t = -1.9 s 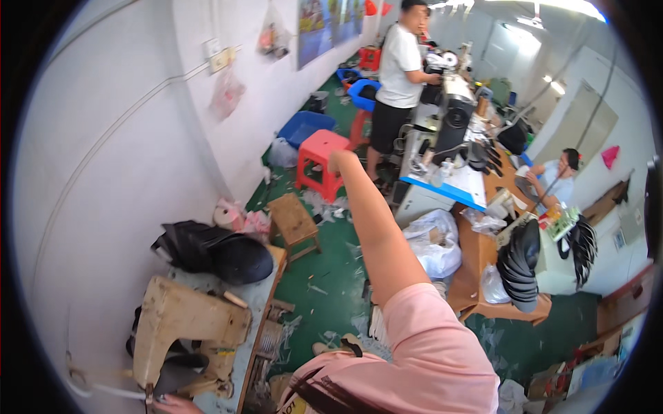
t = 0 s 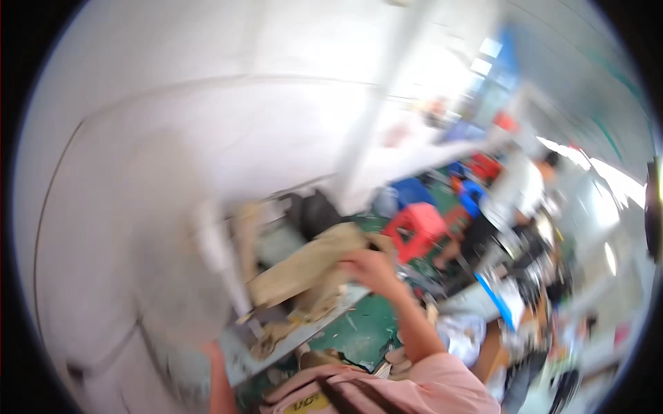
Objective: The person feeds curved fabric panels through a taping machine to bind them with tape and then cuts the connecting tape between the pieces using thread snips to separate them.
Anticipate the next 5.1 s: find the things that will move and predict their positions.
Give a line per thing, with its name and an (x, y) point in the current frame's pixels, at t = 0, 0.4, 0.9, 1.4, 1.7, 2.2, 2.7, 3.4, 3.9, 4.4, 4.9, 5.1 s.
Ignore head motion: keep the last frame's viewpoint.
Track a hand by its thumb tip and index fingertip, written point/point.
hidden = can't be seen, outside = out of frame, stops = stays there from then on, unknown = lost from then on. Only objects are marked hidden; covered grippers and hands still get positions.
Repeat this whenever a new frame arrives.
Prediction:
chain of taped gray fabric panels: (230, 282) (230, 282) (230, 282) (230, 282) (230, 282) (234, 276) (216, 272) (220, 274) (222, 276) (221, 275) stops
left hand: (206, 330)/(199, 323) (172, 262)/(174, 264) (197, 274)/(199, 276) (196, 281)/(203, 283) (187, 260)/(189, 265) (194, 235)/(197, 235) (195, 214)/(194, 215) (232, 276)/(248, 279) (239, 286)/(247, 284) (242, 288)/(246, 282) (241, 288)/(248, 286) (235, 281)/(242, 279)
right hand: (347, 267)/(345, 261) (325, 244)/(328, 239) (291, 242)/(299, 240) (320, 235)/(334, 240) (333, 237)/(342, 238) (354, 251)/(357, 245) (336, 268)/(340, 266) (250, 275)/(254, 277) (249, 277)/(253, 278) (249, 282)/(253, 279) (251, 280)/(256, 275) (247, 276)/(254, 274)

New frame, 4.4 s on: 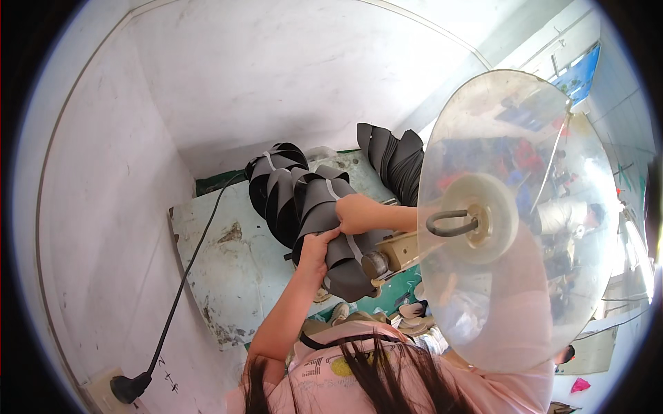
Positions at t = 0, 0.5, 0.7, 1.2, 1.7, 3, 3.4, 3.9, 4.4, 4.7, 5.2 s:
chain of taped gray fabric panels: (313, 212) (310, 210) (311, 209) (314, 204) (385, 273) (356, 259) (319, 223) (301, 216) (299, 214) stops
thread snips: hidden hidden hidden hidden hidden (357, 251) (484, 217) (349, 236) (346, 236) (357, 237) (354, 242)
left hand: (338, 230)/(337, 222) (334, 230)/(336, 227) (332, 223)/(335, 220) (341, 226)/(337, 228) (336, 218)/(332, 203) (292, 245)/(306, 228) (332, 241)/(338, 237) (340, 244)/(346, 239) (343, 246)/(332, 230) (339, 251)/(315, 222) (313, 244)/(305, 226)
right hand: (345, 225)/(348, 222) (348, 223)/(352, 217) (348, 219)/(353, 217) (352, 211)/(352, 209) (328, 224)/(329, 225) (360, 266)/(359, 264) (484, 226)/(479, 221) (350, 235)/(360, 241) (350, 232)/(366, 226) (358, 237)/(375, 227) (356, 240)/(368, 233)

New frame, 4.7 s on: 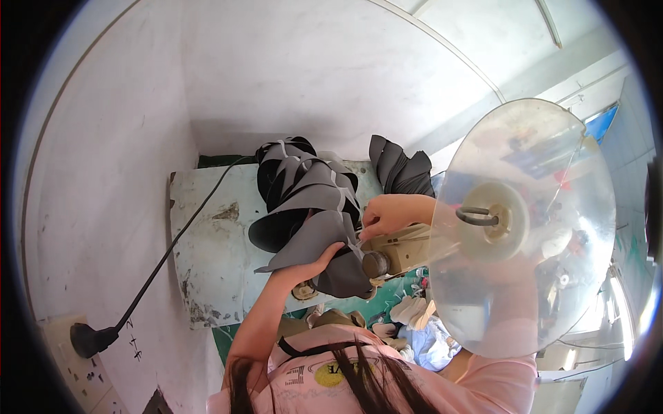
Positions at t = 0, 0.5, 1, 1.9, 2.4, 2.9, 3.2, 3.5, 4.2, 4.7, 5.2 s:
chain of taped gray fabric panels: (308, 202) (306, 200) (249, 238) (247, 305) (233, 278) (229, 273) (232, 266) (226, 267) (230, 263) (242, 230) (234, 240)
thread snips: (359, 238) (356, 242) (349, 244) (325, 253) (250, 341) (241, 332) (251, 329) (248, 334) (237, 339) (245, 270) (242, 298)
left hand: (340, 248)/(321, 215) (316, 236)/(310, 217) (213, 316)/(214, 285) (235, 391)/(225, 367) (225, 360)/(225, 346) (229, 347)/(224, 338) (237, 342)/(233, 335) (232, 346)/(234, 345) (236, 350)/(236, 346) (226, 298)/(237, 289) (229, 318)/(229, 315)
right hand: (362, 237)/(378, 232) (359, 240)/(371, 237) (485, 245)/(471, 249) (341, 270)/(338, 257) (243, 346)/(249, 340) (238, 338)/(240, 332) (247, 324)/(249, 324) (248, 331)/(258, 339) (236, 336)/(247, 342) (247, 278)/(247, 275) (244, 298)/(251, 296)

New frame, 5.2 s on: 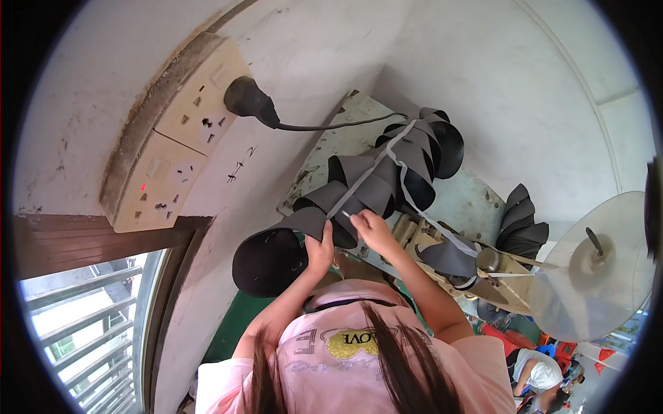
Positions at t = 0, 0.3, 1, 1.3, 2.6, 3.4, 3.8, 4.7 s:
chain of taped gray fabric panels: (383, 171) (380, 171) (397, 168) (411, 163) (408, 170) (412, 250) (284, 302) (305, 296)
thread snips: (349, 217) (335, 224) (390, 181) (384, 181) hidden hidden (371, 225) (254, 352)
left hand: (326, 223)/(326, 222) (322, 226)/(324, 228) (362, 197)/(357, 192) (368, 208)/(368, 197) (383, 230)/(386, 235) (272, 405)/(268, 373) (219, 383)/(213, 359) (249, 354)/(260, 348)
right hand: (352, 218)/(356, 223) (337, 222)/(347, 231) (384, 182)/(386, 188) (381, 177)/(380, 171) (440, 119)/(442, 121) unknown

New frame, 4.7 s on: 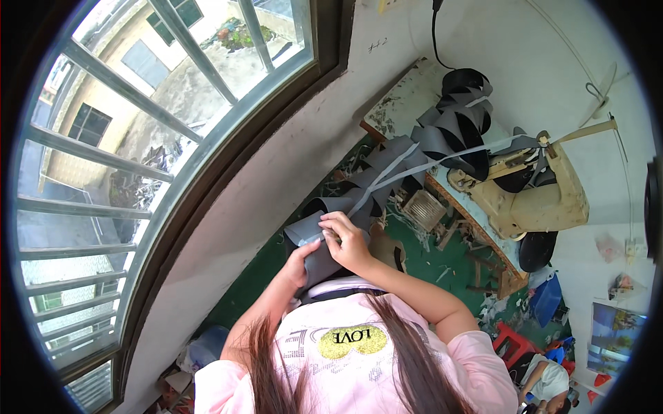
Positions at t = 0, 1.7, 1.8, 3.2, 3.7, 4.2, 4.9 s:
chain of taped gray fabric panels: (414, 153) (395, 163) (395, 163) (403, 164) (406, 161) (403, 163) (416, 159)
thread snips: (331, 234) (310, 242) (310, 242) (357, 221) (333, 204) (359, 217) (374, 233)
left hand: (318, 243)/(330, 242) (300, 259)/(312, 251) (300, 259)/(313, 252) (327, 250)/(321, 235) (327, 245)/(324, 230) (331, 267)/(327, 243) (329, 248)/(343, 240)
right hand: (327, 233)/(325, 226) (315, 238)/(318, 250) (315, 237)/(319, 250) (348, 232)/(352, 233) (322, 204)/(328, 199) (348, 230)/(343, 228) (367, 234)/(371, 225)

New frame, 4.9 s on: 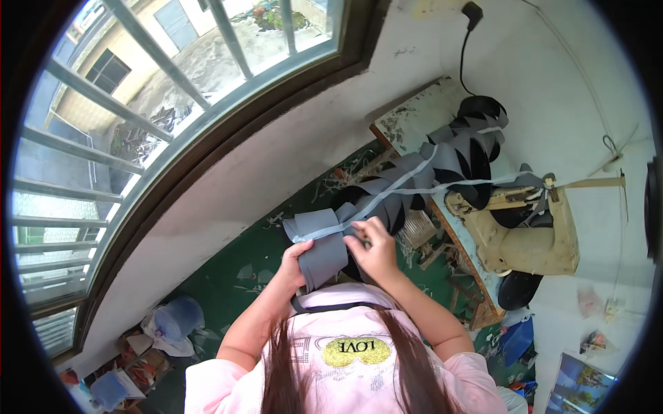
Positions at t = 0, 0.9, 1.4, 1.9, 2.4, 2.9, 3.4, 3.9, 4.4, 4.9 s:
chain of taped gray fabric panels: (416, 171) (409, 181) (404, 182) (406, 186) (407, 182) (414, 185) (418, 176) (430, 181) (423, 184) (423, 180)
thread snips: (359, 236) (346, 259) (345, 256) (335, 252) (343, 248) (367, 232) (375, 236) (343, 213) (372, 246) (358, 241)
left hand: (311, 241)/(327, 237) (327, 270)/(333, 269) (333, 273)/(330, 269) (329, 273)/(328, 268) (331, 269)/(336, 262) (320, 270)/(325, 263) (356, 249)/(358, 242) (349, 266)/(359, 258) (354, 265)/(362, 258) (357, 269)/(355, 267)
right hand: (352, 236)/(357, 227) (352, 257)/(354, 260) (344, 250)/(348, 261) (337, 250)/(343, 260) (346, 246)/(351, 255) (360, 241)/(363, 241) (370, 239)/(371, 236) (347, 214)/(349, 213) (376, 246)/(380, 255) (359, 241)/(362, 251)

